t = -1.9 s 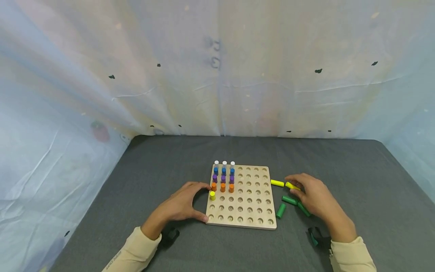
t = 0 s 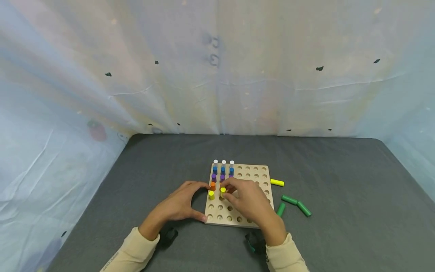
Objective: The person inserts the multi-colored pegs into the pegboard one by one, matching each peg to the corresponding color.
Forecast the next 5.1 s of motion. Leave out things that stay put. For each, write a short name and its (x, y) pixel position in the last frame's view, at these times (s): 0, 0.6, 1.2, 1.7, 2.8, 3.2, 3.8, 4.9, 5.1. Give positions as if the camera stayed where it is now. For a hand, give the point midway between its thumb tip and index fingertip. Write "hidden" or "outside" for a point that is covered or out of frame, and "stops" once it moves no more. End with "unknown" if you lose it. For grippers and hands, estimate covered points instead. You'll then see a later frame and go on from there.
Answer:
yellow peg: (277, 182) (277, 182) (277, 182) (277, 182) (276, 182) (276, 182) (277, 184) (254, 186) (252, 186)
right hand: (219, 193) (217, 195) (217, 196) (233, 190) (268, 183) (270, 184) (271, 185) (249, 187) (246, 187)

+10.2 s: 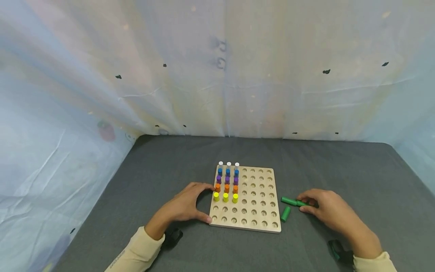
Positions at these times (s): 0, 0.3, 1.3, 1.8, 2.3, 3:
green peg: (302, 204) (300, 201) (302, 192) (286, 188) (263, 187) (239, 190)
right hand: (296, 208) (296, 203) (298, 196) (282, 192) (260, 191) (236, 193)

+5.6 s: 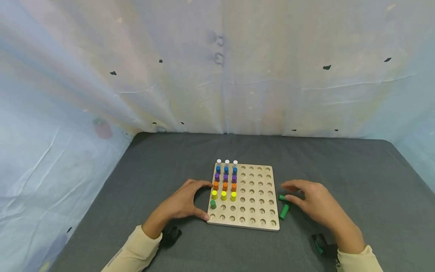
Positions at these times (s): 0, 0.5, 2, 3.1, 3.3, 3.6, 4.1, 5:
green peg: (283, 198) (285, 197) (286, 190) (245, 193) (234, 194) (225, 199) (223, 203) (223, 205)
right hand: (282, 195) (282, 198) (282, 193) (240, 196) (230, 198) (222, 203) (219, 206) (235, 208)

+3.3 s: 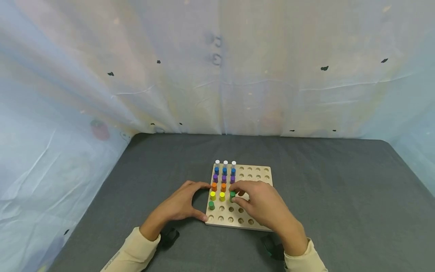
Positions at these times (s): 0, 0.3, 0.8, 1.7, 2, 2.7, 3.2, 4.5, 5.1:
green peg: (232, 195) (224, 200) (222, 204) stops
green peg: (283, 212) (283, 212) (283, 212) (283, 212) (283, 212) (283, 212) (283, 209) (282, 204) (280, 197)
right hand: (229, 199) (220, 204) (217, 207) (234, 209) (261, 208) (279, 213) (278, 212) (277, 206) (277, 200)

